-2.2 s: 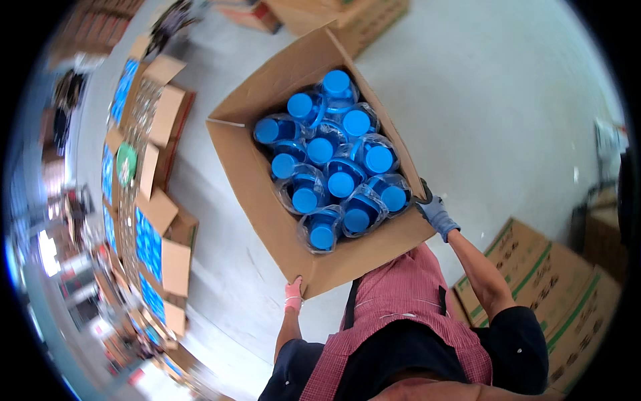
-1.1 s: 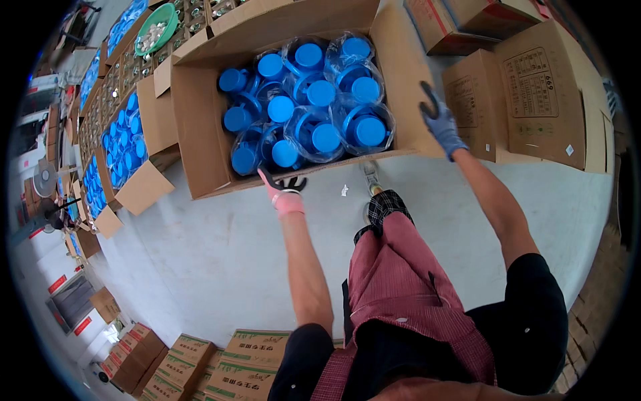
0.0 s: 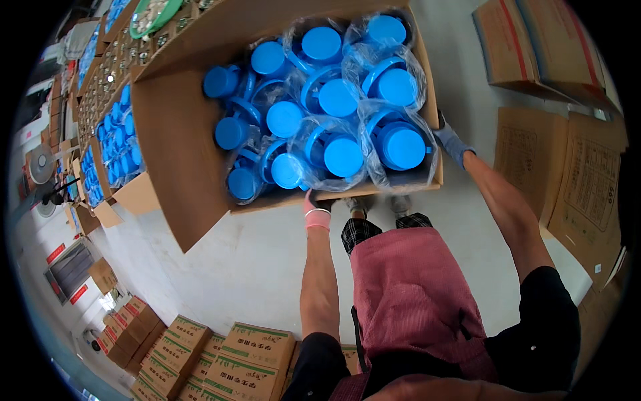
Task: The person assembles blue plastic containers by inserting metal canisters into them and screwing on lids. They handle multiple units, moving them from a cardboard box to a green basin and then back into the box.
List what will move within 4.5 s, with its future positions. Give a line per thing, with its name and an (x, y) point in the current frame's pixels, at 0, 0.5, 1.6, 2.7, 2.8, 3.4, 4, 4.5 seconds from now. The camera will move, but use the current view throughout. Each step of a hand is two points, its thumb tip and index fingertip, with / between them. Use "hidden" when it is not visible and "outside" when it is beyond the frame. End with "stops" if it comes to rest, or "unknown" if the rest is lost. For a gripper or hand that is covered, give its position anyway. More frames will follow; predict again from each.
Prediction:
open cardboard box of blue thermoses: (312, 115) (291, 99) (304, 105) (302, 52) (298, 50) (288, 13) stops
blue plastic thermos in a clear bag: (384, 33) (384, 33) (378, 36) outside stops
left hand: (312, 187)/(318, 184) (188, 190)/(186, 189) (237, 195)/(237, 195) (209, 125)/(206, 127) (206, 121)/(202, 123) (424, 95)/(429, 78) (422, 72)/(422, 67) (433, 23)/(437, 22)
right hand: (422, 129)/(427, 113) outside (343, 15)/(343, 1) (449, 153)/(464, 139) (447, 172)/(461, 159) (474, 252)/(470, 251) (529, 212)/(521, 212) (556, 90)/(549, 92)

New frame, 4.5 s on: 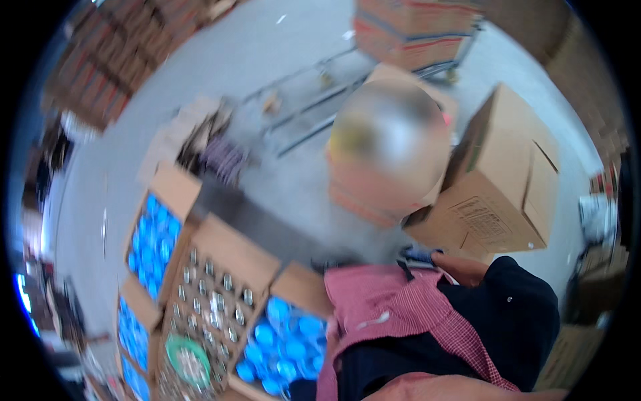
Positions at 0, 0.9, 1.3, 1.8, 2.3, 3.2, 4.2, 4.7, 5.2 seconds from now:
small stool with plaid cushion: (222, 160) (222, 160) (222, 160) (222, 160) (241, 164) hidden hidden hidden hidden
left hand: (335, 311)/(335, 303) (269, 276)/(274, 279) (277, 276)/(286, 281) (245, 279)/(256, 277) (223, 254)/(227, 255) (207, 260)/(203, 266) (274, 298)/(282, 305) (234, 302)/(232, 308) (229, 312)/(228, 315)
right hand: (407, 258)/(406, 257) (294, 188)/(295, 191) (258, 189)/(263, 189) (234, 203)/(239, 203) (246, 183)/(245, 179) (273, 203)/(274, 200) (231, 217)/(236, 219) (257, 211)/(259, 209) (253, 210)/(254, 210)

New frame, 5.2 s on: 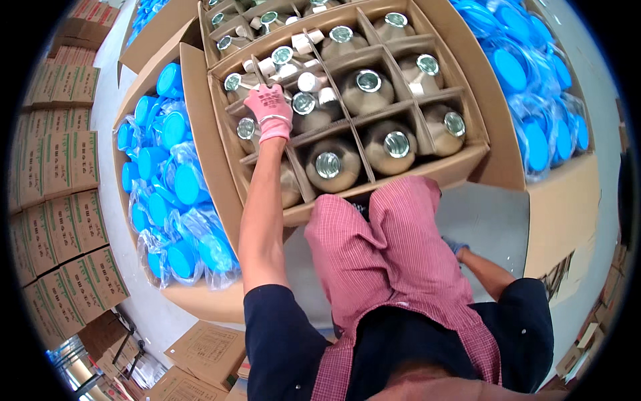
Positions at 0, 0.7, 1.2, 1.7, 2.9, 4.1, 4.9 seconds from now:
silver-capped cork stopper: hidden hidden (362, 78) (375, 79) stops
silver-capped cork stopper: hidden hidden (329, 169) (338, 158) (331, 164) stops
silver-capped cork stopper: hidden hidden hidden hidden (429, 51) (434, 62) (434, 62)
left hand: (280, 99)/(277, 94) (285, 102)/(287, 95) (328, 170)/(324, 147) (343, 154)/(316, 149) (272, 180)/(253, 184) (270, 125)/(257, 120) (259, 117)/(236, 116)
right hand: (430, 248)/(431, 243) (326, 78)/(320, 62) (349, 91)/(356, 69) (398, 97)/(406, 84) (429, 48)/(421, 39) (393, 153)/(385, 134) (381, 164)/(370, 140)

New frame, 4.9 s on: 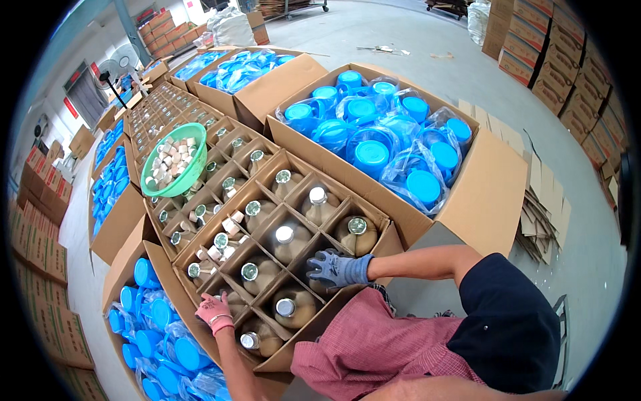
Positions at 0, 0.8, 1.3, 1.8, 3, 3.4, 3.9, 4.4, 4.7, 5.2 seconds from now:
silver-capped cork stopper: hidden hidden hidden hidden (282, 171) (270, 178) (276, 176) stops
silver-capped cork stopper: hidden hidden hidden hidden hidden hidden (193, 243) (223, 235) stops
silver-capped cork stopper: hidden hidden hidden hidden (227, 224) (227, 224) (224, 218) (246, 209) (255, 203) (259, 201)
left hand: (222, 295)/(205, 298) (213, 265)/(202, 267) (261, 283)/(246, 269) (258, 264)/(242, 259) (198, 263)/(186, 268) (199, 263)/(185, 267) (204, 247)/(192, 246) (237, 232)/(220, 225) (215, 253)/(204, 251) (208, 267)/(203, 268)
right hand: (326, 287)/(308, 276) (268, 253)/(259, 242) (268, 221)/(256, 202) (360, 228)/(353, 211) (281, 175)/(280, 168) (271, 179)/(268, 168) (222, 224)/(217, 217) (245, 215)/(241, 208) (249, 214)/(247, 207) (242, 243)/(239, 234)

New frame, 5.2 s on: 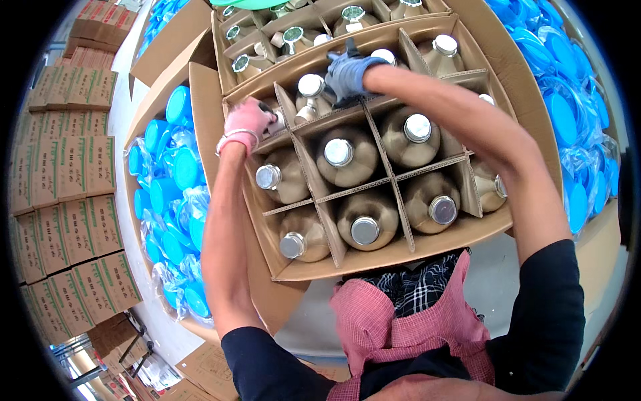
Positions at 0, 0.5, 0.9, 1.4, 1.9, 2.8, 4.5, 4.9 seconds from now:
silver-capped cork stopper: (306, 115) (306, 115) (306, 115) (306, 115) (310, 25) (329, 16) hidden hidden
left hand: (266, 123)/(257, 123) (274, 121)/(259, 111) (227, 70)/(211, 71) (232, 69)/(217, 65) (234, 63)/(214, 64) (267, 317)/(238, 304) (253, 387)/(241, 376) unknown
right hand: (329, 105)/(328, 89) outside (388, 0)/outside (306, 55)/(296, 48) (313, 45)/(295, 15) (501, 204)/(492, 175) unknown

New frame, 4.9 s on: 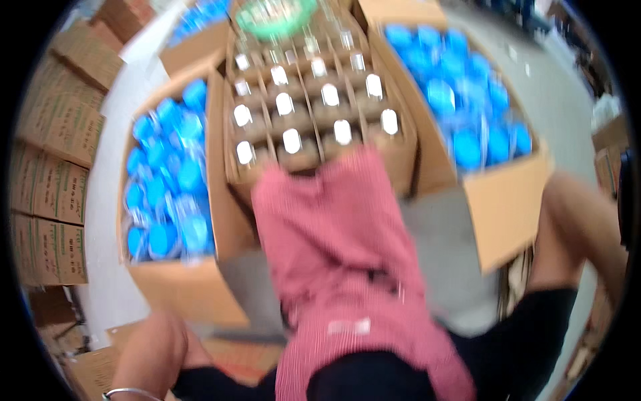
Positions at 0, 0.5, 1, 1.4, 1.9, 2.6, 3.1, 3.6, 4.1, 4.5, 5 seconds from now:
blue plastic thermos in a clear bag: (195, 233) (195, 233) (195, 233) (194, 241) (143, 140) (338, 225) (346, 198) (342, 194) (372, 182) (383, 161) (396, 134)
left hand: (197, 239)/(198, 197) (205, 191)/(208, 155) (194, 216)/(182, 209) (208, 253)/(198, 246) (69, 39)/(77, 27) (263, 185)/(273, 167) (289, 140)/(299, 130) (302, 164)/(280, 134) (304, 154)/(293, 134) (310, 138)/(299, 125) (327, 146)/(304, 121)
right hand: (475, 335)/(501, 345) (435, 262)/(408, 199) (341, 138)/(321, 85) (330, 200)/(322, 176) (274, 149)/(273, 73) (394, 321)/(385, 287) (343, 140)/(336, 114) (323, 156)/(316, 134) (319, 150)/(330, 122) (342, 136)/(335, 122) (340, 139)/(337, 117)

